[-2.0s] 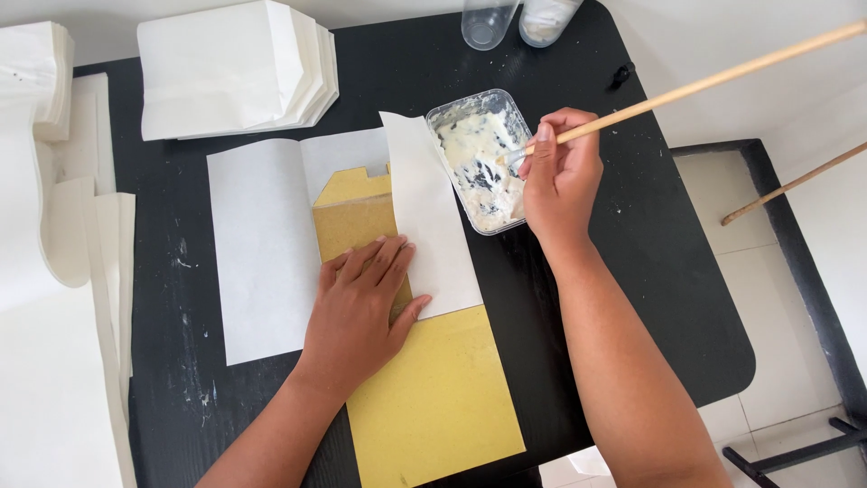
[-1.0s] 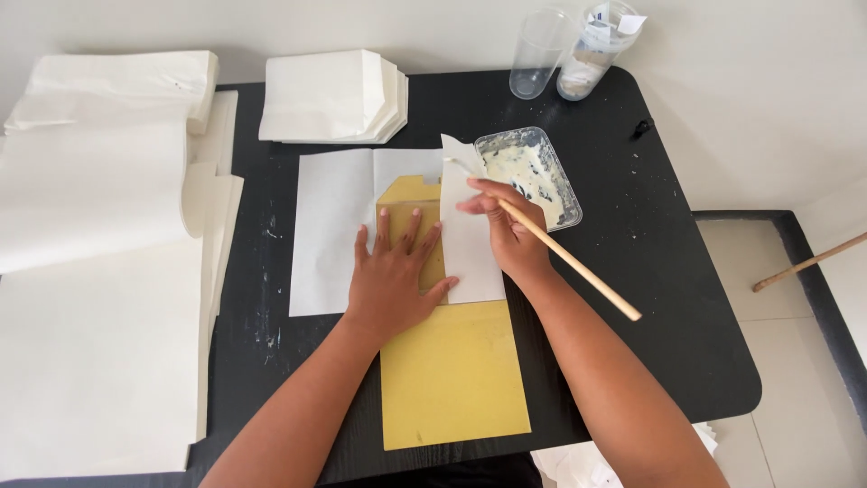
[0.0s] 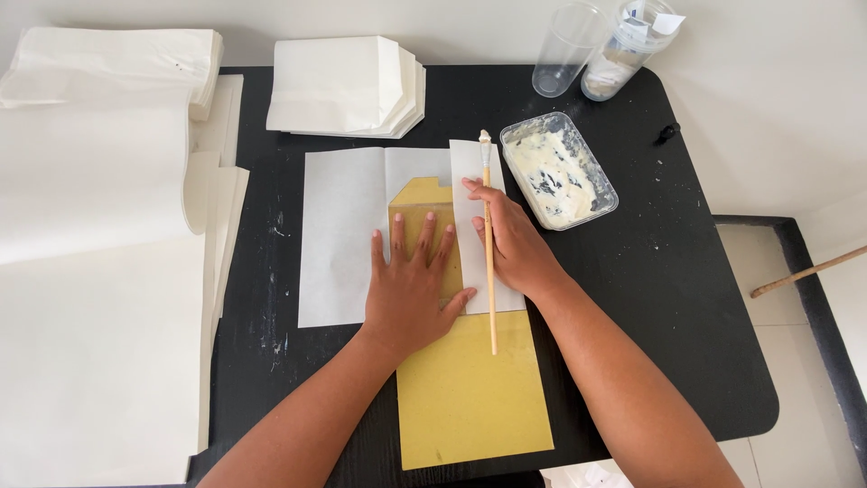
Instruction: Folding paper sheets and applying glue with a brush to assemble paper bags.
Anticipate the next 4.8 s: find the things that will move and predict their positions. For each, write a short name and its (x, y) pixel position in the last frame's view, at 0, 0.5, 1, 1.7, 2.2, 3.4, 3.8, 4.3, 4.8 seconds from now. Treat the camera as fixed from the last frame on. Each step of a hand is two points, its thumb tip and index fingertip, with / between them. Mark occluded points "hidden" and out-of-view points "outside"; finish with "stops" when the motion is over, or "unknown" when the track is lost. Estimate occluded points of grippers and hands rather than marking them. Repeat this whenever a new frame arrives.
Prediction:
long wooden glue brush: (489, 244) (488, 247) (483, 248) (491, 172) (326, 151) (341, 174) (341, 188) (363, 175) (314, 171)
left hand: (473, 292)/(452, 232) (480, 299)/(464, 240) (467, 359)/(472, 293) (457, 359)/(465, 303) (459, 351)/(445, 296) (461, 373)/(414, 283) stops
right hand: (474, 217)/(468, 202) (472, 221)/(461, 196) (467, 224)/(455, 196) (422, 196)/(394, 204) (284, 241)/(283, 235) (288, 271)/(280, 264) (288, 284)/(277, 281) (292, 250)/(303, 245) (278, 267)/(298, 256)

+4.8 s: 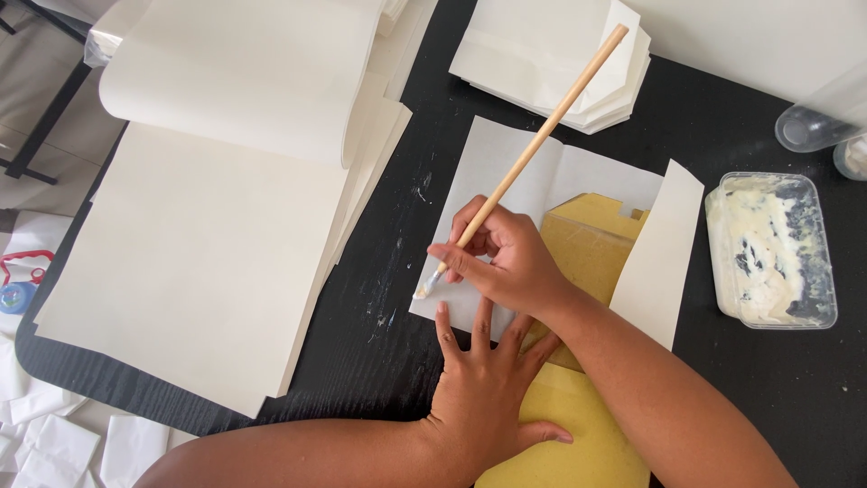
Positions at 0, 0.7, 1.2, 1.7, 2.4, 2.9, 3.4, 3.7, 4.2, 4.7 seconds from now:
long wooden glue brush: (523, 160) (529, 189) (555, 166) (563, 172) (615, 169) (621, 168) (610, 145) (588, 158) (609, 161) (550, 169)
right hand: (434, 254)/(458, 249) (428, 283)/(446, 276) (448, 246)/(459, 238) (461, 245)/(466, 224) (478, 220)/(490, 203) (484, 209)/(495, 191) (480, 195)/(498, 189) (474, 218)/(487, 197) (478, 211)/(494, 190) (448, 249)/(470, 243)

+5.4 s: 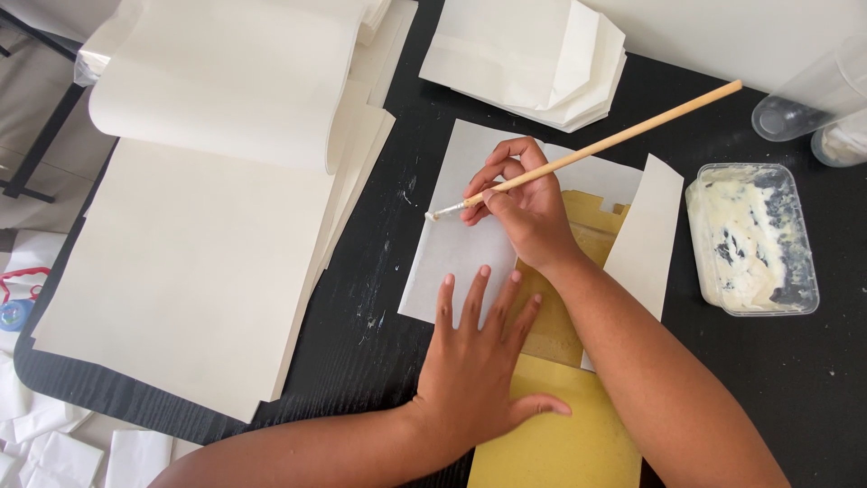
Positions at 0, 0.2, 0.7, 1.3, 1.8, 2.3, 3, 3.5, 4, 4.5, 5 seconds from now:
long wooden glue brush: (584, 152) (576, 147) (555, 135) (568, 132) (586, 145) (576, 132) (593, 162) (593, 170) (595, 146) (604, 165) (601, 165)
left hand: (570, 415)/(537, 294) (554, 369)/(525, 267) stops
right hand: (479, 190)/(490, 169) (479, 192)/(487, 171) (471, 170)/(486, 181) (473, 174)/(488, 180) (481, 185)/(493, 166) (482, 179)/(489, 175) (484, 182)/(491, 173) (487, 186)/(495, 176) (501, 156)/(503, 156) stops

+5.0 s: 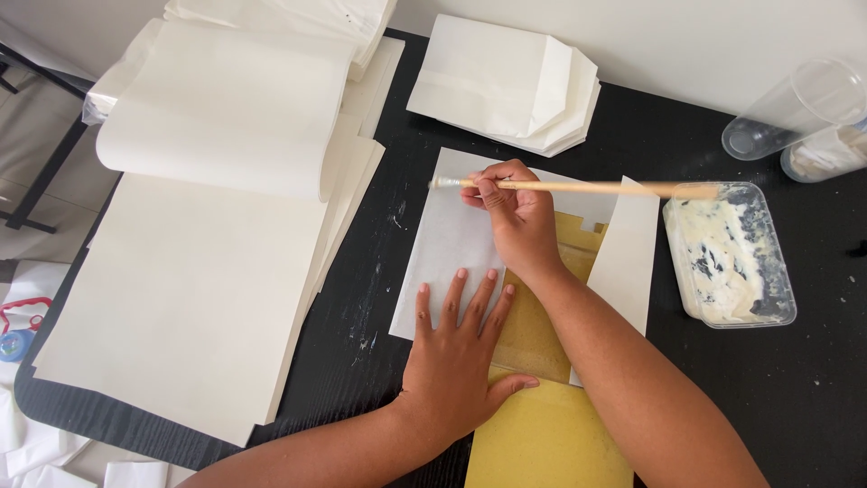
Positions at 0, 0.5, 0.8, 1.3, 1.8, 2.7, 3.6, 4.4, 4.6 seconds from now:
long wooden glue brush: (574, 187) (572, 196) (573, 183) (568, 210) (568, 211) (511, 345) outside outside outside
left hand: (540, 383)/(511, 285) (539, 383)/(511, 285) (539, 382)/(511, 286) (539, 383)/(511, 285) (539, 383)/(511, 285) (533, 383)/(510, 291) (537, 388)/(530, 303) (536, 390)/(537, 303) (537, 388)/(538, 302)
right hand: (481, 181)/(474, 181) (482, 179)/(480, 175) (474, 202)/(481, 184) (478, 190)/(481, 187) (482, 181)/(485, 174) (467, 253)/(453, 241) (791, 270)/(790, 258) (802, 276)/(804, 268) (829, 289)/(823, 268)

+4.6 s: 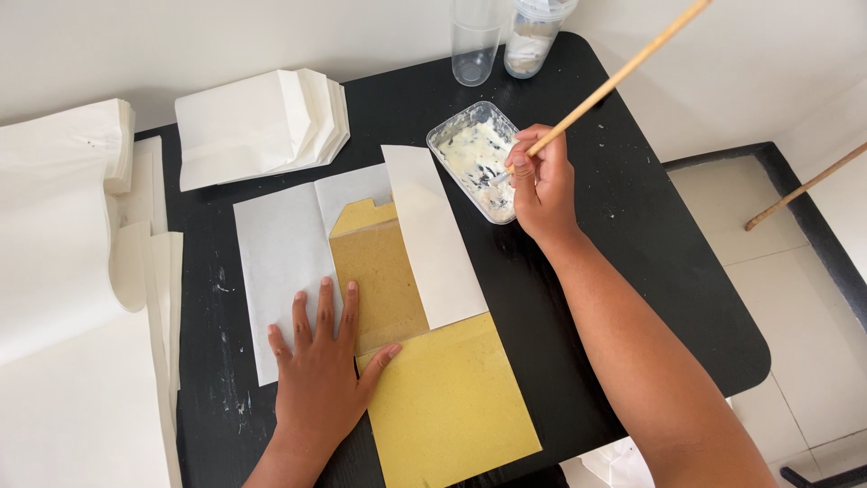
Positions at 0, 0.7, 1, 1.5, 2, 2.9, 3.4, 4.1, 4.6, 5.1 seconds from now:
long wooden glue brush: (599, 94) (588, 100) (573, 95) (577, 106) (543, 109) (534, 95) (594, 118) (318, 152) (225, 152) (238, 147)
left hand: (396, 350)/(352, 283) (396, 350)/(353, 283) (397, 350)/(354, 283) (396, 350)/(353, 283) (396, 349)/(354, 283) (395, 350)/(354, 282) (395, 349)/(352, 282) (397, 353)/(345, 287) (393, 346)/(332, 286) (391, 343)/(328, 282)
right hand: (516, 153)/(517, 139) (505, 156)/(505, 149) (503, 157)/(496, 153) (514, 155)/(512, 156) (511, 160)/(509, 170) (513, 149)/(512, 162) (550, 123)/(546, 125) (285, 210)/(285, 181) (206, 205)/(211, 189) (216, 199)/(218, 188)

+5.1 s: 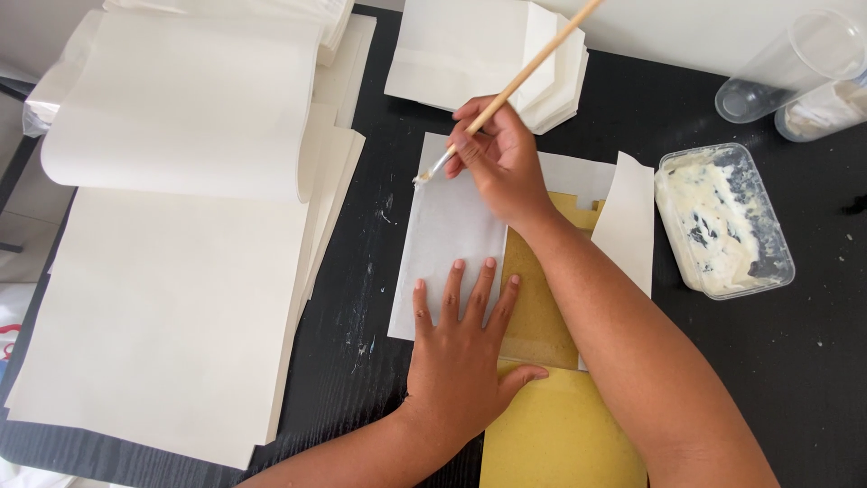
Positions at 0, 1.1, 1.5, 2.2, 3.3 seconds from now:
long wooden glue brush: (511, 88) (579, 76) (565, 75) (586, 88) (545, 83)
right hand: (455, 133)/(457, 120) (465, 122)/(466, 121) (462, 128)/(461, 123) (471, 121)/(463, 120) (474, 115)/(479, 113)

